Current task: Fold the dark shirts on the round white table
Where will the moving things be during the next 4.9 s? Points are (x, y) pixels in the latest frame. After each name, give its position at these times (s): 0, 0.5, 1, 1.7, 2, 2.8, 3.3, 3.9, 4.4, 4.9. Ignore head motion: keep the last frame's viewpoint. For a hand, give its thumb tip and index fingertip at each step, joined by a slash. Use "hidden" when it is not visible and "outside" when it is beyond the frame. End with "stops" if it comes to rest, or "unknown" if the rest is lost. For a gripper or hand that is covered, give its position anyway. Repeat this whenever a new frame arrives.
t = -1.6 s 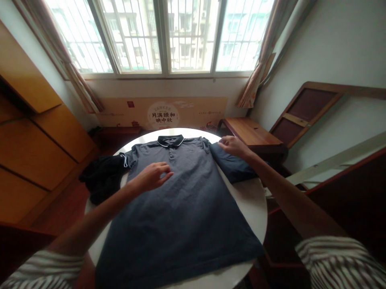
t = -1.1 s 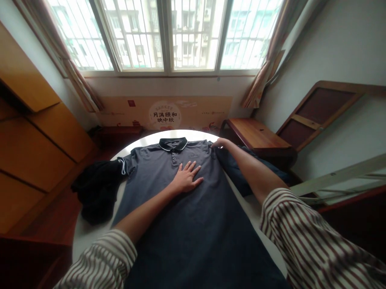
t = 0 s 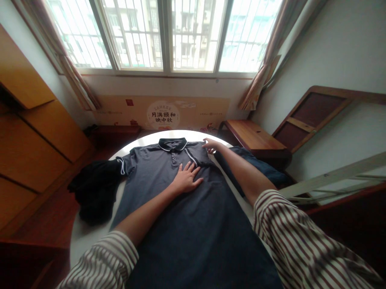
dark grey polo shirt: (184, 209) (184, 210) (186, 213) (176, 208) (175, 210) (175, 206) (174, 206) (179, 214) stops
left hand: (204, 179)/(201, 167) (203, 179)/(201, 167) (201, 177)/(200, 168) (125, 161)/(115, 157) (119, 146)/(117, 142) (142, 151)/(139, 152) (139, 149)/(136, 148) (141, 212)/(142, 196) (108, 269)/(108, 244) outside
right hand: (202, 149)/(203, 143) (202, 148)/(204, 143) (215, 168)/(210, 162) (171, 223)/(164, 206) unknown

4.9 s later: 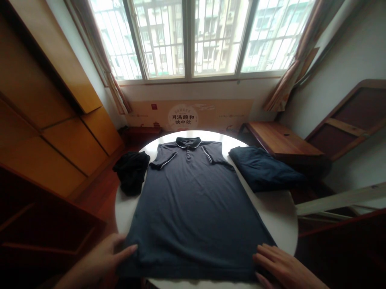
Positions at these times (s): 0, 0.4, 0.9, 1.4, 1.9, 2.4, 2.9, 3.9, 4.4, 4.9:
dark grey polo shirt: (192, 201) (195, 203) (195, 198) (193, 199) (201, 194) (218, 204) (218, 205) (218, 206) (220, 205) (219, 198)
left hand: (136, 245)/(137, 242) (153, 241)/(152, 230) (155, 150)/(155, 153) (162, 148)/(159, 148) (173, 134)/(173, 133) (214, 135)/(217, 133) (217, 141)/(217, 139) (221, 142)/(220, 144) (196, 141)/(192, 144) (203, 134)/(202, 132)
right hand: (255, 270)/(246, 258) (174, 184)/(180, 185) (147, 247)/(150, 234) (167, 237)/(161, 222) (195, 215)/(184, 214) (276, 270)/(267, 262) (276, 262)/(272, 244) (276, 258)/(282, 278) (275, 252)/(274, 240) (270, 255)/(261, 241)

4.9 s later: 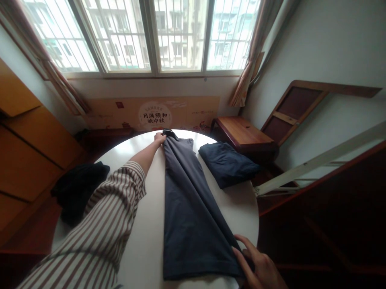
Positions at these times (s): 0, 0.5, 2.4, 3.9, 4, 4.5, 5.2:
dark grey polo shirt: (192, 199) (190, 197) (173, 219) (176, 172) (176, 172) (175, 171) (176, 208)
left hand: (171, 134)/(169, 131) (169, 220)/(154, 234) outside (179, 153)/(180, 148) (177, 157)/(178, 150) (153, 197)/(162, 191) (165, 197)/(172, 187)
right hand: (238, 250)/(231, 237) (230, 246)/(228, 241) outside (163, 232)/(163, 197) (164, 240)/(163, 203) (194, 194)/(189, 185) (175, 208)/(172, 192)

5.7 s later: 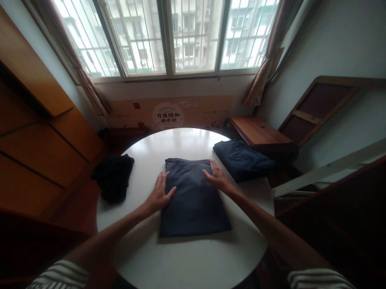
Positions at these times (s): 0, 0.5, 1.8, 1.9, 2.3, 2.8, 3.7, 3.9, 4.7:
dark grey polo shirt: (192, 196) (193, 195) (189, 178) (188, 177) (188, 177) (187, 177) (188, 181) stops
left hand: (174, 186)/(169, 172) (181, 185)/(178, 171) (178, 164)/(170, 158) (177, 163)/(170, 159) (177, 162)/(179, 159) (177, 172)/(175, 162) (168, 179)/(168, 175) (170, 172)/(168, 171) (178, 185)/(179, 174)
right hand: (203, 170)/(208, 160) (204, 185)/(210, 184) (201, 165)/(205, 157) (200, 163)/(205, 156) (202, 158)/(200, 153) (197, 169)/(198, 159) (214, 181)/(207, 173) (202, 170)/(205, 161) (199, 177)/(197, 167)

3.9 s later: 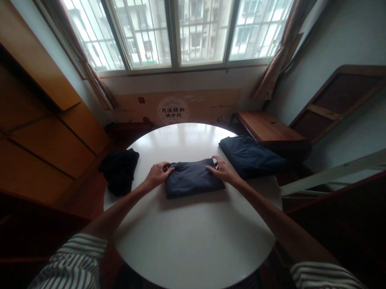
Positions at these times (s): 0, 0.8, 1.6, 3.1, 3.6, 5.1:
dark grey polo shirt: (194, 177) (191, 179) (192, 178) (187, 192) (188, 191) (256, 154)
left hand: (174, 167)/(172, 166) (182, 181)/(183, 170) (168, 201)/(179, 188) (192, 163)/(194, 157) (160, 174)/(158, 169) (257, 170)/(254, 175)
right hand: (207, 166)/(210, 158) (203, 173)/(202, 163) (190, 202)/(185, 180) (183, 266)/(174, 222) (191, 166)/(196, 170) unknown

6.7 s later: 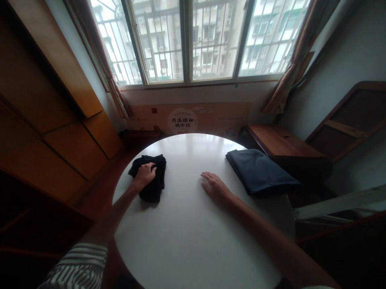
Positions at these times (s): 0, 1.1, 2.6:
black garment: hidden (191, 180) (185, 211)
right hand: (202, 184)/(200, 176) (217, 173)/(211, 174) (239, 188)/(227, 169)

